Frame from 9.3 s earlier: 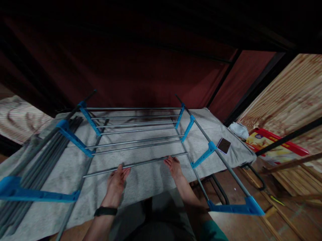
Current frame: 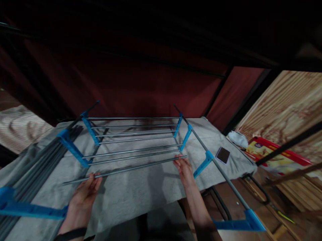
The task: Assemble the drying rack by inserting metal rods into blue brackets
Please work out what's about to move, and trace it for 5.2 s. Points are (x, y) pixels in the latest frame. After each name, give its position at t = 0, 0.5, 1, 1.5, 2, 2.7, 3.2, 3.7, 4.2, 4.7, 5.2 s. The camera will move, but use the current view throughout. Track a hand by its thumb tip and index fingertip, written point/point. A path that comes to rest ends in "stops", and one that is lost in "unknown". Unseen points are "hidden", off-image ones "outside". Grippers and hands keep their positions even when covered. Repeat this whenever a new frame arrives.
long grey metal rod: (138, 167) (140, 166) (132, 167) (120, 157) (115, 146) (123, 141) (139, 156) (138, 165) (138, 172) stops
left hand: (95, 178)/(92, 175) (99, 174)/(97, 173) (113, 162)/(110, 161) (120, 155)/(117, 151) (131, 160)/(129, 155) (133, 162)/(132, 154) (128, 167)/(131, 160) (125, 174)/(129, 168) (124, 179)/(129, 174) (115, 180)/(118, 175) (96, 180)/(94, 178)
right hand: (179, 158)/(180, 156) (182, 159)/(184, 159) (183, 176)/(185, 175) (171, 180)/(171, 178) (151, 186)/(151, 187) (147, 187)/(148, 185) (159, 173)/(158, 172) (171, 162)/(172, 159) (175, 160)/(177, 162) (176, 161)/(177, 163) (180, 161)/(179, 161)

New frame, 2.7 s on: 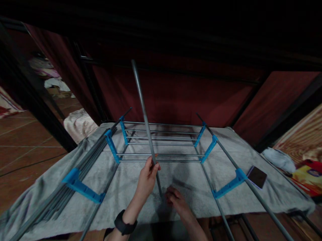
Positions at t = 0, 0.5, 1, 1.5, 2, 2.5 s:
long grey metal rod: (151, 144) (162, 160) (160, 168) (160, 176) stops
left hand: (159, 165)/(157, 157) (152, 168)/(155, 163) (149, 175)/(152, 170) (147, 179)/(151, 175) (140, 179)/(142, 175) (126, 175)/(124, 173)
right hand: (167, 193)/(167, 191) (180, 181)/(179, 180) (193, 172)/(193, 169) (197, 170)/(199, 173) (198, 172)/(198, 174) (202, 172)/(201, 173)

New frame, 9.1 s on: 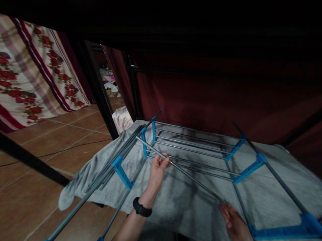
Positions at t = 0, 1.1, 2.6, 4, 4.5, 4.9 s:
long grey metal rod: (172, 163) (169, 159) (169, 156) (170, 154) (174, 150) (187, 157)
left hand: (170, 158)/(167, 155) (170, 156)/(167, 153) (172, 155)/(169, 151) (177, 160)/(175, 154) (180, 162)/(179, 155) (180, 167)/(181, 162)
right hand: (227, 207)/(228, 207) (223, 204)/(224, 209) (219, 210)/(219, 210) (195, 209)/(192, 205) (192, 208)/(189, 202) (204, 202)/(202, 197)

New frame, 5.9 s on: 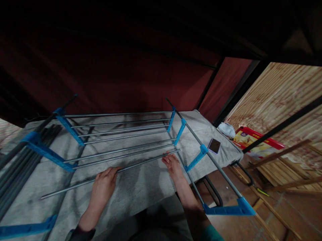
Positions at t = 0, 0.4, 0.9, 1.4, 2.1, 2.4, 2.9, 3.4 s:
long grey metal rod: (127, 167) (130, 171) (130, 172) (131, 173) (131, 171) (134, 172) stops
left hand: (116, 174)/(121, 169) (118, 177)/(121, 172) (117, 179)/(119, 176) (110, 182)/(115, 177) (82, 187)/(78, 183) (79, 187)/(72, 186) (79, 189)/(70, 189) (84, 188)/(80, 190)
right hand: (168, 155)/(169, 154) (168, 157)/(171, 161) (169, 158)/(171, 158) (171, 159)/(173, 162) (172, 160)/(174, 162) (175, 160)/(176, 162) (175, 160)/(176, 161) (173, 161)/(174, 160)

